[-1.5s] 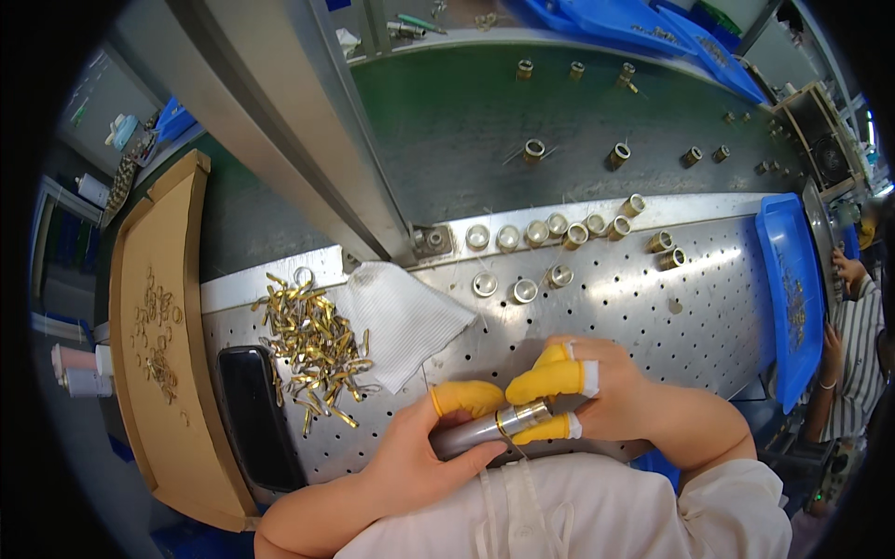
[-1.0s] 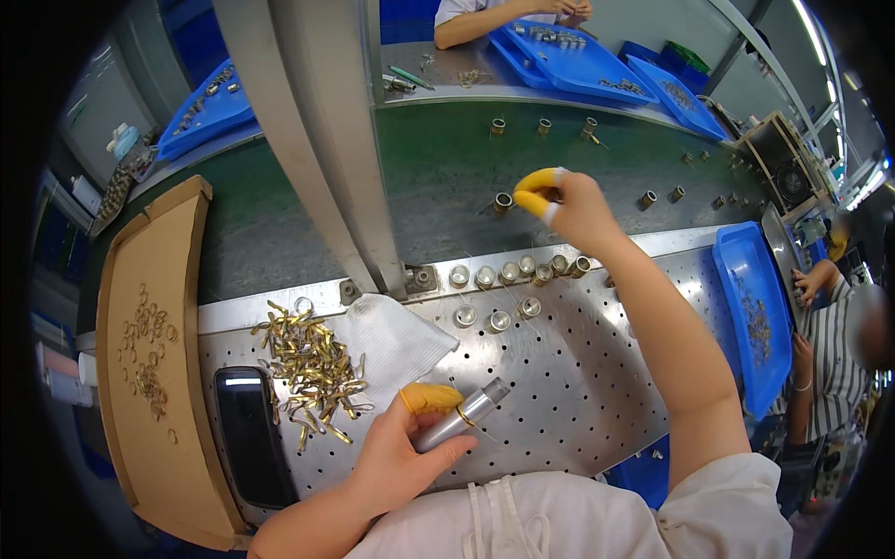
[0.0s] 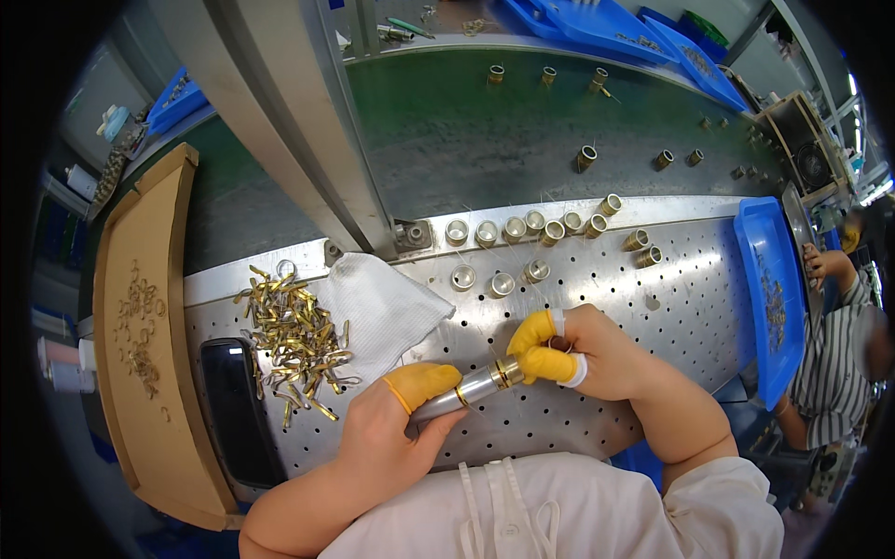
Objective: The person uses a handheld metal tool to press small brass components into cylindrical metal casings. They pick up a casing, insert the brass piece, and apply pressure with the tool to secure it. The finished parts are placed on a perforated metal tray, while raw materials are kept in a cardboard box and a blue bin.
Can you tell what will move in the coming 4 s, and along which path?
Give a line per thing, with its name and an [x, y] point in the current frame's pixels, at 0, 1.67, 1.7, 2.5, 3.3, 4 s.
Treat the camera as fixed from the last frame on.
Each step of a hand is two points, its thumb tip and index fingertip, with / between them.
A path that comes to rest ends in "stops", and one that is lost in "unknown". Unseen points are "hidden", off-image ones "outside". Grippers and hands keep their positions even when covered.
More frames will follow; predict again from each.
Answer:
silver cylindrical hand tool: [461, 393] [452, 396] [449, 397] [442, 396] [448, 407] [436, 384]
brass cylindrical casing: [509, 372] hidden hidden [551, 357] [555, 370] [557, 334]
brass cylindrical casing: [495, 74] [495, 74] [495, 74] [496, 370] [506, 386] [487, 355]
left hand: [460, 412]/[447, 377] [441, 404]/[427, 327] [445, 411]/[427, 337] [445, 423]/[422, 350] [452, 421]/[436, 365] [439, 402]/[414, 345]
right hand: [518, 368]/[518, 356] [511, 71]/[507, 66] [504, 74]/[503, 69] [513, 390]/[516, 363] [512, 408]/[499, 374] [547, 303]/[521, 323]

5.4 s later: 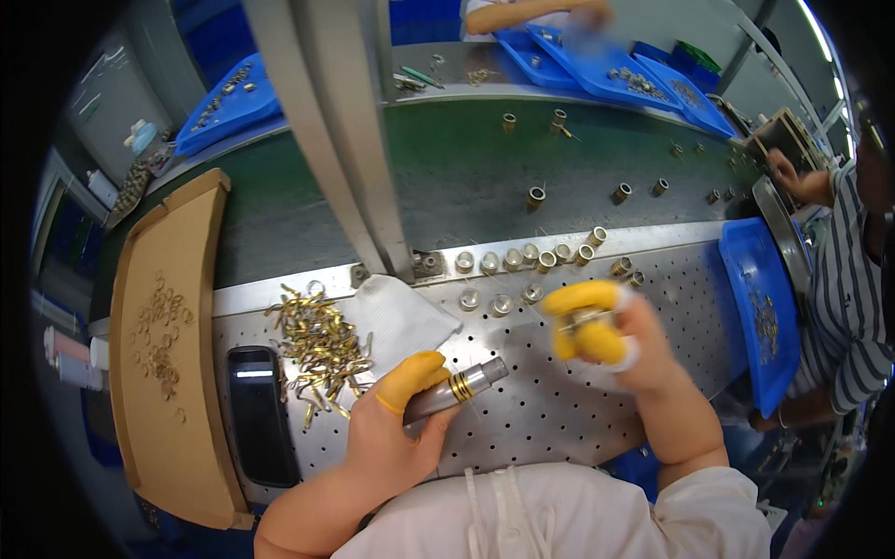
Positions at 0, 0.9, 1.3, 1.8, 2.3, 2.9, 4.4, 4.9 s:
silver cylindrical hand tool: [454, 390] [150, 368] [156, 383] [465, 406] [450, 401] [472, 408] [465, 396] [438, 377]
brass cylindrical casing: [536, 197] [536, 197] [536, 197] [521, 275] [496, 381] [511, 387] hidden hidden
brass cylindrical casing: [509, 123] [509, 123] [509, 123] [509, 123] [509, 123] [509, 123] [509, 123] [473, 291]
left hand: [457, 409]/[438, 366] [138, 389]/[140, 365] [155, 396]/[150, 362] [457, 422]/[469, 371] [453, 415]/[461, 374] [467, 429]/[466, 392] [456, 405]/[448, 340] [440, 403]/[414, 340]
right hand: [581, 358]/[560, 324] [662, 432]/[671, 422] [701, 458]/[696, 440] [534, 203]/[527, 195] [515, 394]/[511, 371] [521, 405]/[509, 378] [497, 126]/[497, 119] [485, 283]/[477, 277]

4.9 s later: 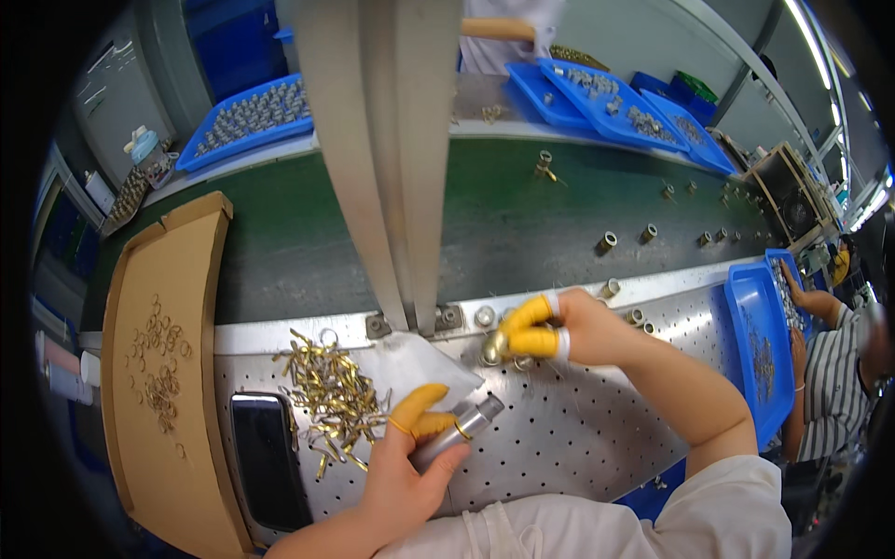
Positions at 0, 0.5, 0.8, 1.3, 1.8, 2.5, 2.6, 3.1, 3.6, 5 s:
silver cylindrical hand tool: [459, 430] [477, 452] [484, 457] [477, 472] stops
brass cylindrical casing: hidden [577, 415] [570, 420] [561, 441] [560, 444] [556, 436] stops
brass cylindrical casing: [495, 347] [521, 431] [525, 440] [517, 463] [516, 466] [513, 458] stops
left hand: [461, 455]/[434, 395] [482, 468]/[464, 413] [487, 474]/[476, 421] [502, 480]/[487, 439] [505, 479]/[500, 467] [507, 477]/[497, 462] [507, 476]/[497, 461] [505, 476]/[495, 460] stops
right hand: [507, 339]/[497, 331] [541, 436]/[542, 420] [533, 441]/[533, 436] [520, 462]/[538, 458] [518, 469]/[539, 461] [516, 461]/[532, 455] [516, 461]/[532, 456] [517, 460]/[530, 454] stops

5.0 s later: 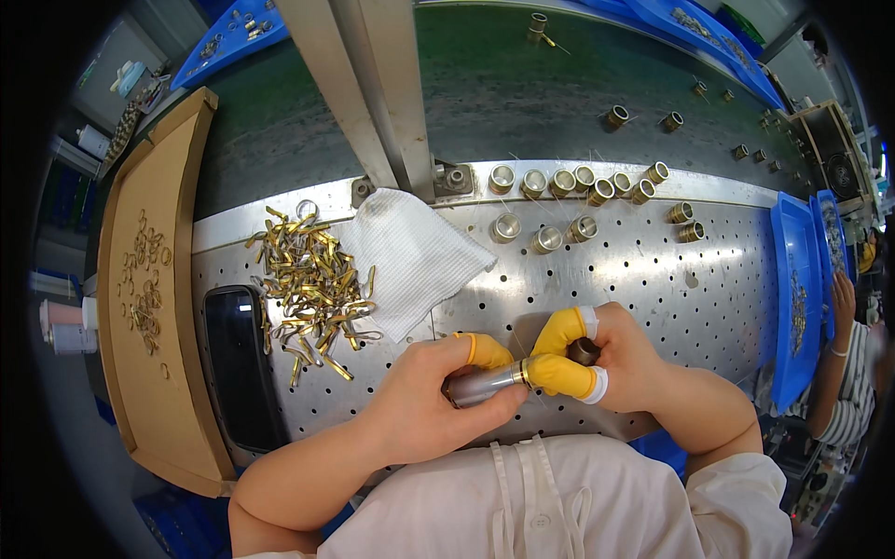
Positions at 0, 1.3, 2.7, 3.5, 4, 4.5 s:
left hand: [507, 399]/[504, 376] [502, 378]/[503, 373] [518, 396]/[504, 375] stops

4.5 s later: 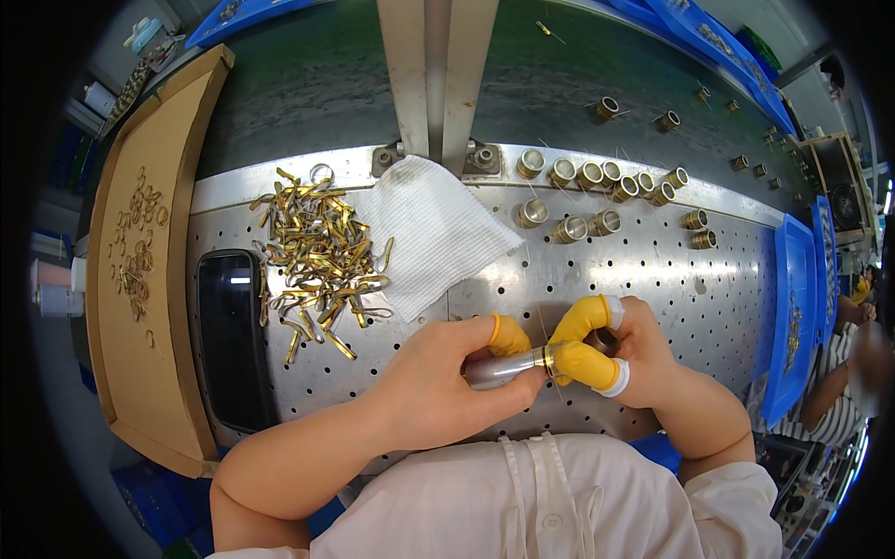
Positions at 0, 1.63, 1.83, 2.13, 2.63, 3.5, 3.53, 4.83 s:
brass cylindrical casing: [603, 341] [601, 342] [601, 342] [602, 342] [600, 342] [601, 342] [601, 342] [628, 323]
left hand: [535, 383]/[516, 366] [532, 382]/[518, 363] [533, 382]/[518, 365] [535, 381]/[516, 367] [536, 382]/[516, 367] [534, 383]/[515, 367] [534, 385]/[515, 367] [515, 386]/[507, 351]

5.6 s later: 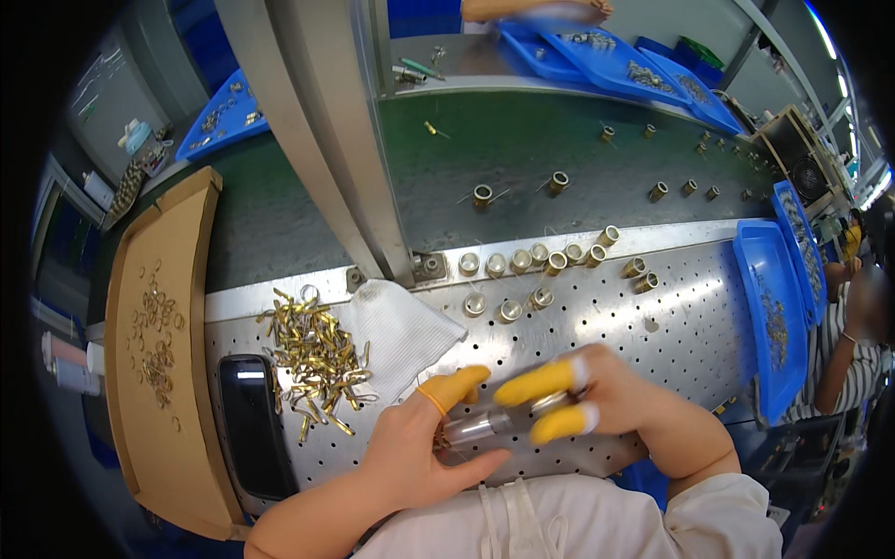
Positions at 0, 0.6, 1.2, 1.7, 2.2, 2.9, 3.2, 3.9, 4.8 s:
silver cylindrical hand tool: [475, 428] [447, 422] [452, 422] [463, 423] [467, 439] [469, 422] [468, 436] [470, 423] [465, 412]
brass cylindrical casing: [547, 404] hidden hidden [541, 395] [542, 399] [544, 405] [534, 425] [537, 409] [562, 378]
brass cylindrical casing: [481, 197] [475, 192] [489, 412] [498, 412] [506, 436] [502, 412] [507, 431] [503, 415] [495, 405]
left hand: [498, 452]/[481, 386] [469, 436]/[453, 401] [475, 431]/[459, 404] [471, 437]/[461, 404] [486, 454]/[473, 412] [489, 453]/[468, 395] [491, 452]/[469, 392] [493, 449]/[461, 385] [469, 434]/[454, 387]
right hand: [539, 415]/[516, 383] [472, 206]/[479, 182] [507, 421]/[483, 386] [507, 428]/[498, 400] [505, 447]/[490, 415] [513, 433]/[498, 395] [503, 444]/[489, 418] [508, 437]/[496, 398] [519, 423]/[514, 378]

